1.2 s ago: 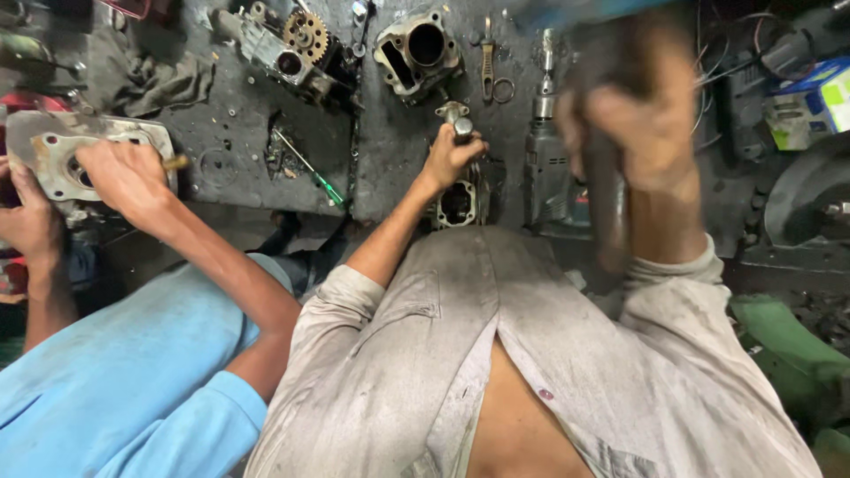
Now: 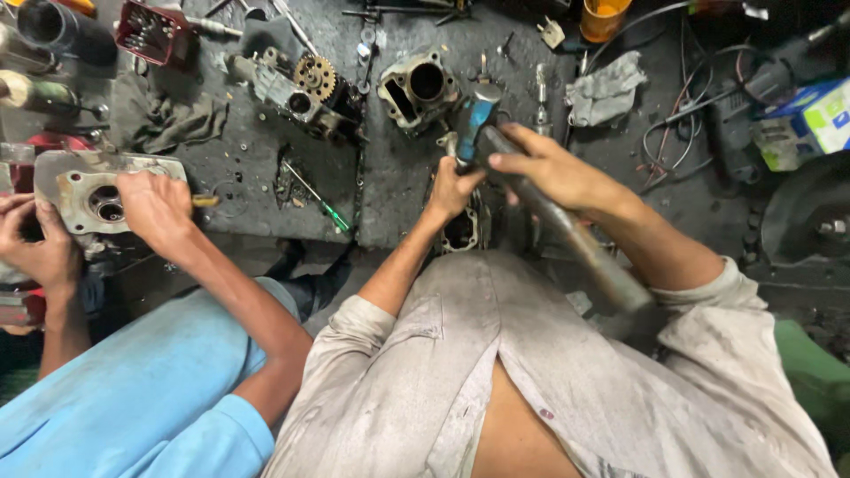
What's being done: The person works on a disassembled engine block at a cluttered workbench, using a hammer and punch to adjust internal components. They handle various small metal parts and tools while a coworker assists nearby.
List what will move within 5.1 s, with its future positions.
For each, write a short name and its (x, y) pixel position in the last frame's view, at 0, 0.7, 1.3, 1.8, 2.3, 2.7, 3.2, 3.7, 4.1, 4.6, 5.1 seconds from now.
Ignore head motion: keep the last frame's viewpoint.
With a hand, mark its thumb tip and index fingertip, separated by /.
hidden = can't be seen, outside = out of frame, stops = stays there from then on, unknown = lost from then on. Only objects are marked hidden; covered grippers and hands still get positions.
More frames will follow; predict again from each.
blue-headed hammer: (529, 189) (523, 193) (525, 182) (625, 91) (551, 175) (526, 182) (624, 94) (541, 175) (532, 133) (571, 145) (531, 188)
right hand: (494, 162)/(491, 130) (492, 173)/(483, 149) (498, 168)/(505, 146) (567, 111)/(567, 69) (522, 157)/(517, 137) (501, 170)/(503, 147) (578, 118)/(574, 70) (516, 162)/(510, 154) (509, 150)/(506, 130) (552, 143)/(535, 120) (498, 169)/(492, 164)

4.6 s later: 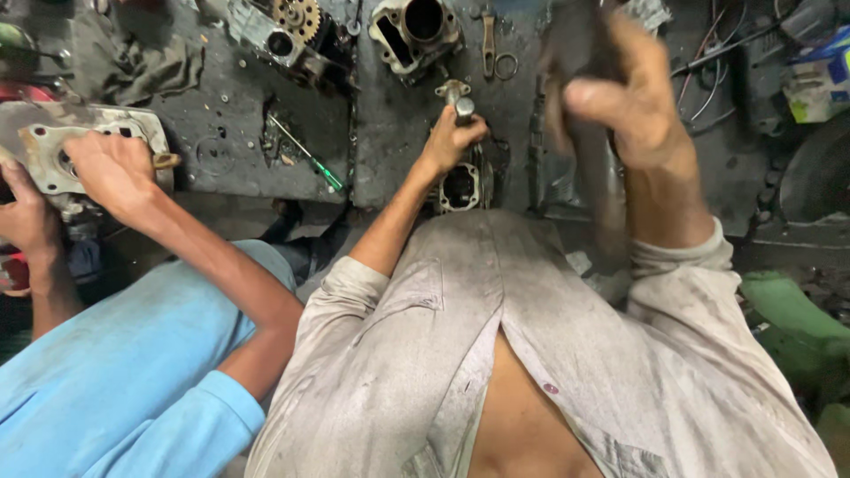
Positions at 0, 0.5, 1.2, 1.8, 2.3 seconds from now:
blue-headed hammer: (588, 93) (538, 143) (536, 141) (534, 143) (651, 61)
right hand: (566, 90)/(547, 63) (503, 122)/(497, 117) (500, 122)/(494, 120) (502, 125)/(502, 119) (622, 72)/(604, 24)

